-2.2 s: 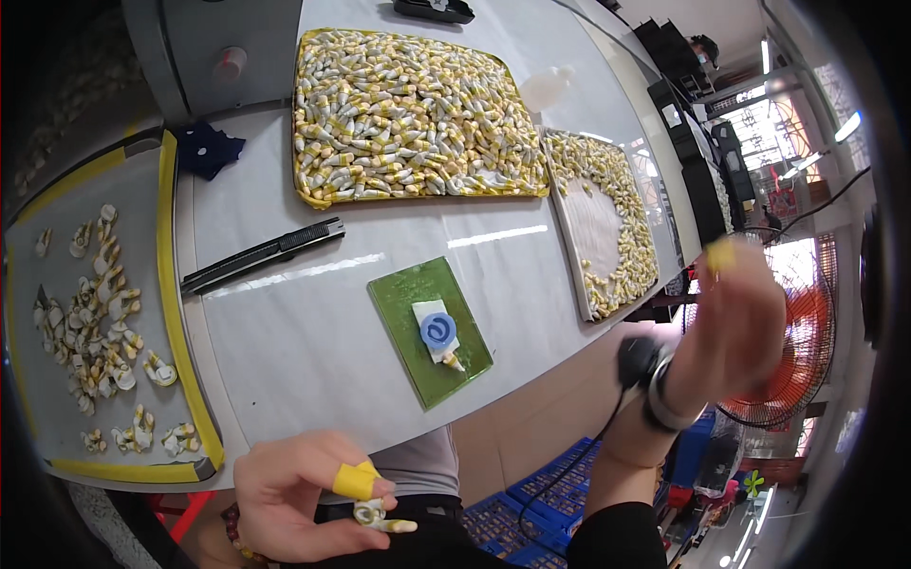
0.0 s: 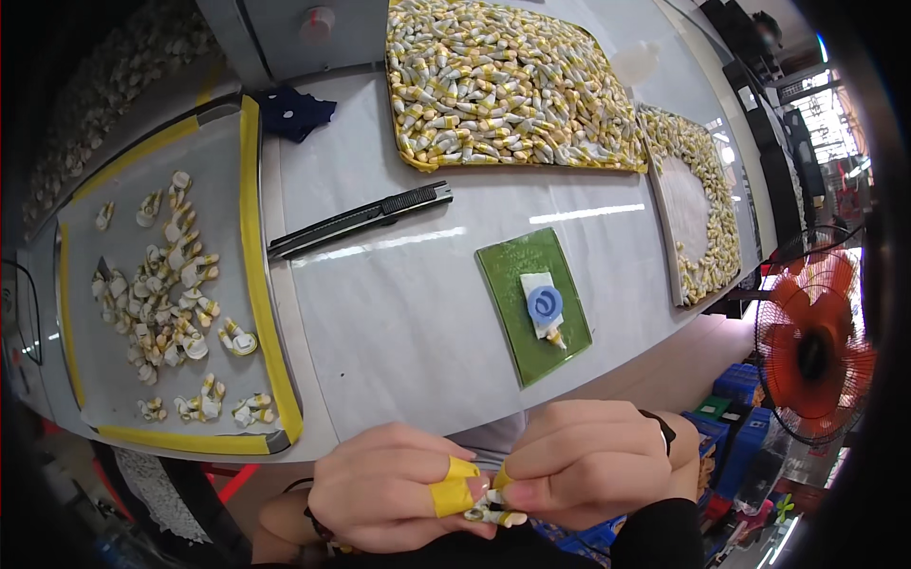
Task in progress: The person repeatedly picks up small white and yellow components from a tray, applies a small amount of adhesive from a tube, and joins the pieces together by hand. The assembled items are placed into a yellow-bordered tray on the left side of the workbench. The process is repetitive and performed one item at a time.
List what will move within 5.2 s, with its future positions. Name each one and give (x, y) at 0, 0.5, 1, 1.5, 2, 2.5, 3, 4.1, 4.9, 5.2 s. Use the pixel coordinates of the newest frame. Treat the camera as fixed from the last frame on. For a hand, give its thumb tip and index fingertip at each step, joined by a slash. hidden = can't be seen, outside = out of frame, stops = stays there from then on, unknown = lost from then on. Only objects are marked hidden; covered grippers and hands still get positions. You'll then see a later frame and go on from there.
white and yellow figurine body: (480, 509) (478, 494) (469, 500) (473, 502) (473, 498) (477, 507) (181, 434) (187, 386) stops
white and yellow figurine body: hidden hidden hidden hidden hidden hidden hidden (105, 426) (411, 493) (418, 493)
small white and yellow figurine limb: (497, 498) (497, 480) (490, 513) (496, 525) hidden hidden hidden hidden hidden hidden
left hand: (485, 520)/(485, 492) (497, 503)/(483, 468) (472, 510)/(475, 465) (472, 511)/(476, 486) (480, 524)/(474, 481) (469, 520)/(477, 490) (192, 455)/(166, 414) (115, 453)/(86, 372) (407, 519)/(424, 461) (396, 519)/(436, 465)
right hand: (501, 490)/(526, 488) (497, 480)/(519, 477) (515, 489)/(506, 483) (492, 501)/(488, 498) (492, 499)/(487, 493) (496, 509)/(488, 505) (542, 505)/(565, 476) (632, 161)/(630, 150) (585, 316)/(577, 305) (591, 315)/(582, 303)

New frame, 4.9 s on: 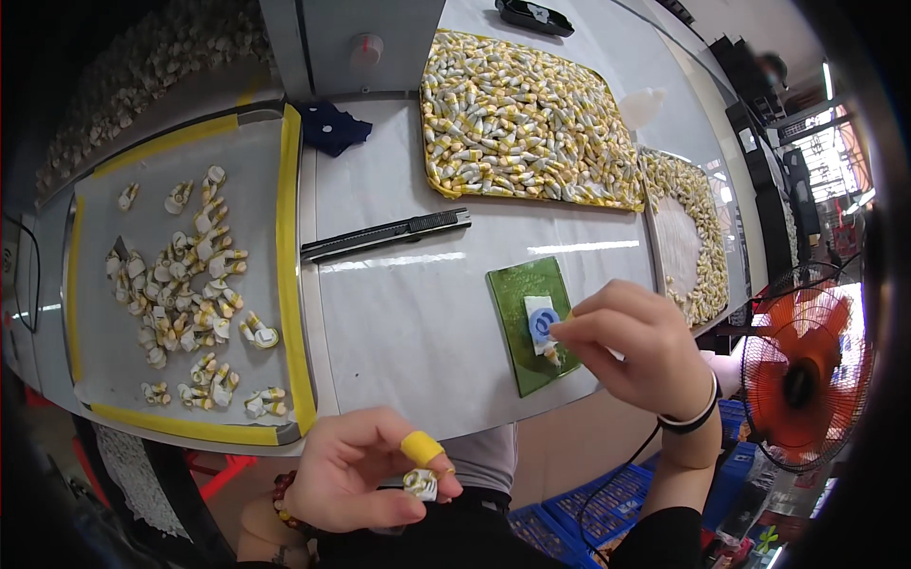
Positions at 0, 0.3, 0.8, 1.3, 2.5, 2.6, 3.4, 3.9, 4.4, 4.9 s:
white and yellow figurine body: (420, 485) (429, 483) (438, 484) (442, 458) (479, 488) (485, 473) (468, 505) (452, 498) stops
long white and yellow figurine limb: (551, 333) (560, 326) (568, 329) (551, 341) hidden hidden (494, 520) (479, 512) stops
small white and yellow figurine limb: hidden hidden hidden hidden hidden hidden hidden hidden (660, 304) (558, 334)
left hand: (413, 510)/(433, 456) (413, 503)/(444, 461) (420, 505)/(454, 465) (415, 464)/(457, 444) (459, 472)/(480, 477) (472, 491)/(485, 463) (476, 523)/(474, 479) (459, 525)/(461, 474) stops
right hand: (582, 337)/(576, 326) (587, 338)/(580, 325) (587, 337)/(584, 327) (582, 347)/(568, 333) (512, 474)/(502, 469) (525, 476)/(511, 467) (746, 267)/(753, 247) (671, 282)/(675, 274) (661, 312)/(660, 295) (583, 346)/(578, 338)

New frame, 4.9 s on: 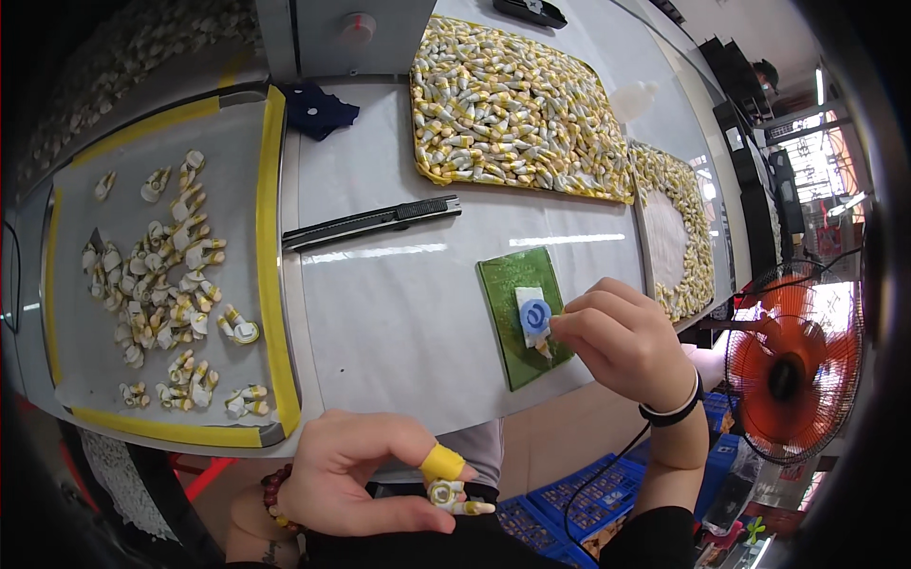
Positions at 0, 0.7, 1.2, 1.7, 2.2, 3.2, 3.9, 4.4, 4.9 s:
white and yellow figurine body: (446, 496) (465, 495) (473, 507) (482, 487) (469, 486) (471, 489) (243, 451) hidden hidden
long white and yellow figurine limb: (478, 508) (497, 503) (504, 513) (512, 495) (472, 500) (476, 502) hidden hidden hidden
small white and yellow figurine limb: (548, 326) (508, 485) (491, 494) (501, 472) (486, 508) (483, 516) hidden hidden hidden
left hand: (453, 527)/(449, 471) (477, 512)/(462, 467) (480, 514)/(462, 491) (488, 499)/(488, 457) (470, 515)/(468, 463) (467, 512)/(469, 468) (264, 479)/(241, 433) (109, 111)/(104, 93) (96, 102)/(98, 86)
right hand: (573, 338)/(568, 330) (507, 468)/(535, 476) (491, 483)/(508, 485) (487, 473)/(516, 470) (499, 504)/(500, 481) (488, 503)/(492, 484) (518, 502)/(533, 469) (552, 466)/(577, 445) (619, 398)/(641, 390)

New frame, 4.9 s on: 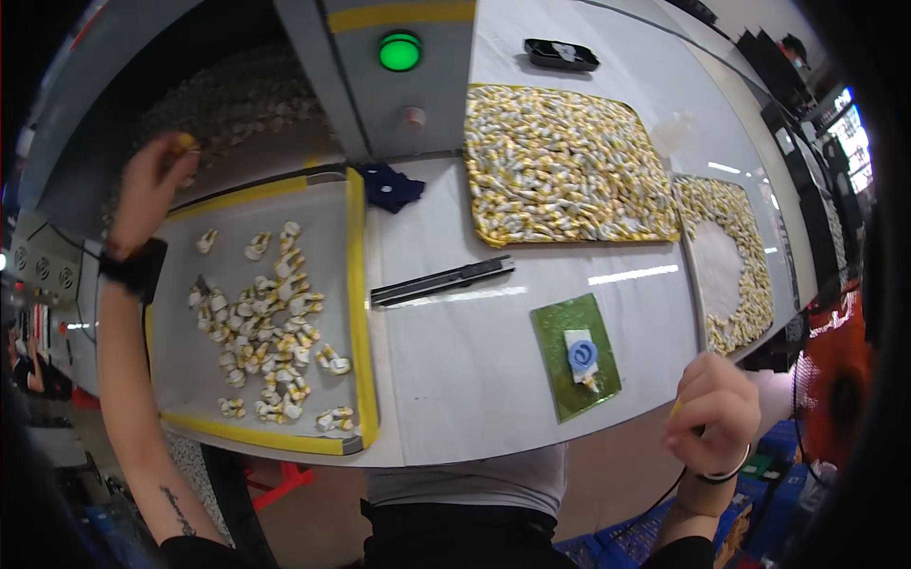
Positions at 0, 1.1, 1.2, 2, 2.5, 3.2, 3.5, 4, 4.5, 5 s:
white and yellow figurine body: hidden (481, 502) (482, 501) (509, 483) (518, 491) (517, 496) (515, 492) (492, 501) (491, 499) (491, 508)
long white and yellow figurine limb: hidden (603, 353) (602, 357) (564, 461) (552, 479) (534, 502) (531, 499) (514, 514) (513, 512) (513, 522)
left hand: (191, 169)/(190, 154) (466, 520)/(499, 488) (471, 521)/(502, 487) (487, 478)/(515, 480) (501, 475)/(522, 483) (520, 516)/(516, 476) (523, 508)/(517, 473) (501, 532)/(494, 484) (499, 524)/(494, 482) (498, 532)/(503, 483)
right hand: (654, 427)/(671, 418) (620, 364)/(619, 348) (618, 367)/(615, 352) (580, 448)/(572, 443) (538, 478)/(525, 467) (558, 497)/(546, 490) (561, 496)/(550, 488) (716, 231)/(711, 210) (711, 218)/(715, 218) (617, 372)/(611, 362)

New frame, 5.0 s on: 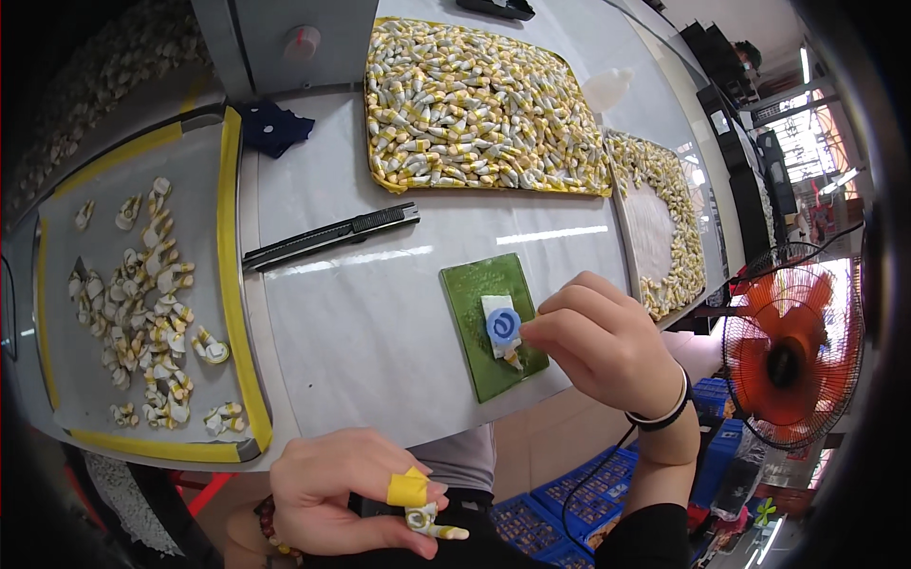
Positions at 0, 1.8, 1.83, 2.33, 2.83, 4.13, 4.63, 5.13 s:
white and yellow figurine body: (421, 519) (453, 513) (453, 510) (437, 505) (448, 524) (450, 508) (314, 468) (195, 400)
long white and yellow figurine limb: (451, 533) (482, 524) (482, 521) (434, 516) (449, 533) (459, 522) hidden hidden
small white and yellow figurine limb: (517, 339) (466, 501) (468, 498) (450, 527) (466, 548) (470, 537) hidden hidden
left hand: (436, 543)/(429, 491) (459, 523)/(456, 491) (460, 517)/(454, 485) (435, 536)/(437, 483) (446, 542)/(451, 510) (447, 527)/(448, 494) (165, 418)/(139, 365) (109, 121)/(101, 100)
right hand: (548, 342)/(543, 332) (469, 496)/(486, 497) (467, 494)/(486, 495) (467, 527)/(469, 499) (459, 541)/(459, 521) (462, 504)/(467, 509) (489, 516)/(509, 473) (542, 454)/(561, 438)

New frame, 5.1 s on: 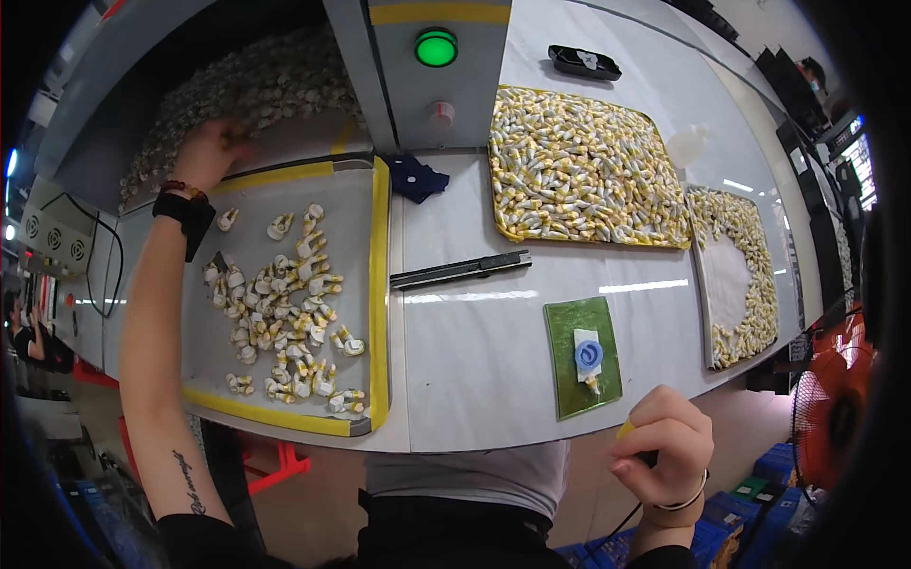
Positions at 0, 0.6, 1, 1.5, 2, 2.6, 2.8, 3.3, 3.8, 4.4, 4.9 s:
white and yellow figurine body: hidden (212, 279) (367, 478) (458, 492) (480, 469) (478, 469) (483, 468) (480, 463) (487, 463) (508, 467) (513, 479)
long white and yellow figurine limb: hidden hidden hidden hidden (678, 330) (618, 320) (618, 320) (622, 296) (597, 357) (581, 420) hidden
left hand: (244, 146)/(232, 126) (193, 257)/(239, 269) (346, 497)/(402, 474) (425, 501)/(488, 484) (450, 485)/(501, 459) (458, 475)/(494, 460) (466, 480)/(498, 456) (462, 479)/(496, 449) (472, 470)/(502, 452) (487, 455)/(522, 465) (502, 454)/(525, 478)
right hand: (599, 463)/(616, 450) (670, 217)/(669, 209) (653, 222)/(653, 209) (662, 225)/(663, 214) (667, 333)/(661, 316) (646, 341)/(641, 327) (653, 331)/(650, 316) (632, 304)/(636, 295) (630, 371)/(613, 351) (603, 418)/(593, 404) (536, 461)/(530, 457)

